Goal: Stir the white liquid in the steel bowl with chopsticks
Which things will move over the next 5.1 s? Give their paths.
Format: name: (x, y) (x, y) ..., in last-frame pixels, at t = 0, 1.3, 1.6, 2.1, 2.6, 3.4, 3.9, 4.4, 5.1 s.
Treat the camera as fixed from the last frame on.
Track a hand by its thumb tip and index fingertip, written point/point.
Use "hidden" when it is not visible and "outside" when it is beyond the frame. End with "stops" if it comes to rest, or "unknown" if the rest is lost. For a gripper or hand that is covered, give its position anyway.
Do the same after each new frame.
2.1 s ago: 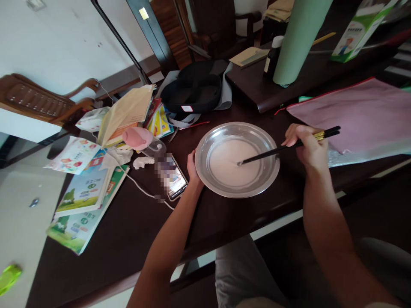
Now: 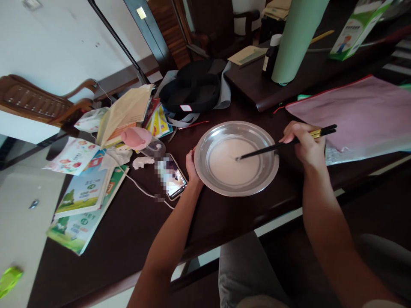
pair of black chopsticks with gold bands: (286, 144) (270, 148) (276, 151) (279, 141) (286, 146) (269, 148) (280, 141) (274, 149) (273, 151)
right hand: (290, 126)/(283, 145) (275, 137)/(271, 147) (281, 134)/(276, 149) (285, 128)/(279, 143) (292, 126)/(285, 146) (278, 132)/(273, 146) (294, 122)/(284, 142) (281, 133)/(276, 148) (278, 134)/(274, 149)

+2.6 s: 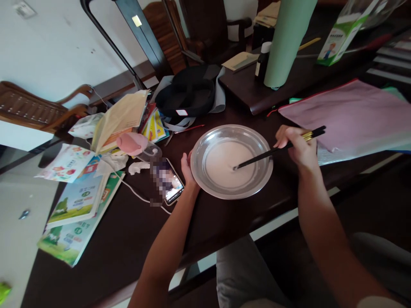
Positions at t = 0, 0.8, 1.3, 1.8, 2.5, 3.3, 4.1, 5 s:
pair of black chopsticks with gold bands: (279, 149) (263, 151) (274, 144) (268, 152) (267, 154) (268, 145) (282, 149) (265, 149)
right hand: (284, 130)/(278, 148) (271, 136)/(267, 149) (286, 125)/(277, 145) (274, 136)/(270, 150) (271, 137)/(268, 152) (274, 135)/(270, 148) (285, 129)/(278, 148) (270, 138)/(267, 149)

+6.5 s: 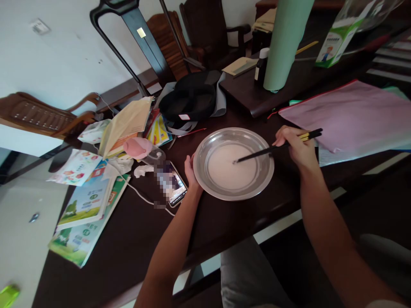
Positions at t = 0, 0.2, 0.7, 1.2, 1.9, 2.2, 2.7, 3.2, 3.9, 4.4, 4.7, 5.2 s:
pair of black chopsticks with gold bands: (278, 147) (264, 152) (279, 148) (266, 154) (265, 154) (271, 155) (268, 147) (276, 153) (278, 151) (264, 154) (270, 155) (266, 148)
right hand: (281, 131)/(275, 148) (267, 142)/(266, 152) (282, 131)/(277, 149) (269, 141)/(266, 153) (267, 143)/(266, 154) (272, 139)/(271, 154) (273, 136)/(270, 148) (277, 135)/(275, 152) (280, 133)/(276, 151) (267, 142)/(265, 153) (272, 139)/(270, 153) (271, 137)/(269, 148)

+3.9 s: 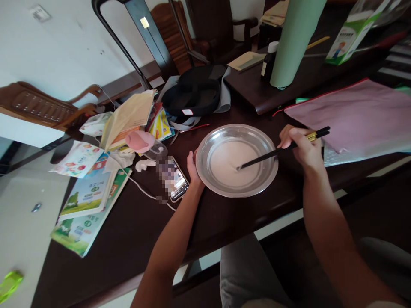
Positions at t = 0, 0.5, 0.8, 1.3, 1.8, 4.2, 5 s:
pair of black chopsticks with gold bands: (283, 149) (268, 152) (274, 153) (270, 145) (283, 148) (280, 143) (286, 145)
right hand: (287, 131)/(281, 149) (272, 140)/(269, 151) (278, 137)/(274, 151) (277, 134)/(273, 146) (285, 130)/(280, 148) (284, 130)/(278, 145) (288, 128)/(281, 146)

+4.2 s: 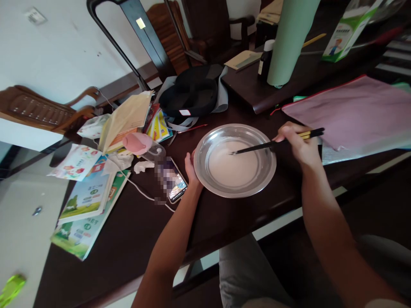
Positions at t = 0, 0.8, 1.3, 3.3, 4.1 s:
pair of black chopsticks with gold bands: (278, 142) (284, 144) (268, 152) (265, 148) (270, 142)
right hand: (282, 129)/(276, 145) (285, 127)/(279, 145) (272, 139)/(269, 150) (270, 139)/(267, 148) (274, 134)/(270, 146)

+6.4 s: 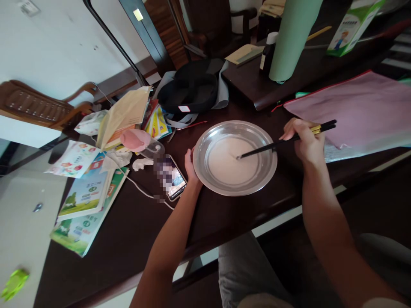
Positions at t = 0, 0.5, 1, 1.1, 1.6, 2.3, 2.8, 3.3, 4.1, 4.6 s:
pair of black chopsticks with gold bands: (286, 140) (268, 146) (277, 141) (276, 147) (265, 145) (265, 144) (278, 145) (264, 149) (266, 145) (279, 144)
right hand: (288, 123)/(280, 141) (274, 132)/(270, 144) (280, 127)/(274, 143) (279, 130)/(274, 145) (273, 134)/(269, 145) (273, 134)/(268, 145) (280, 128)/(275, 144) (271, 136)/(268, 147) (271, 135)/(267, 145) (284, 127)/(278, 144)

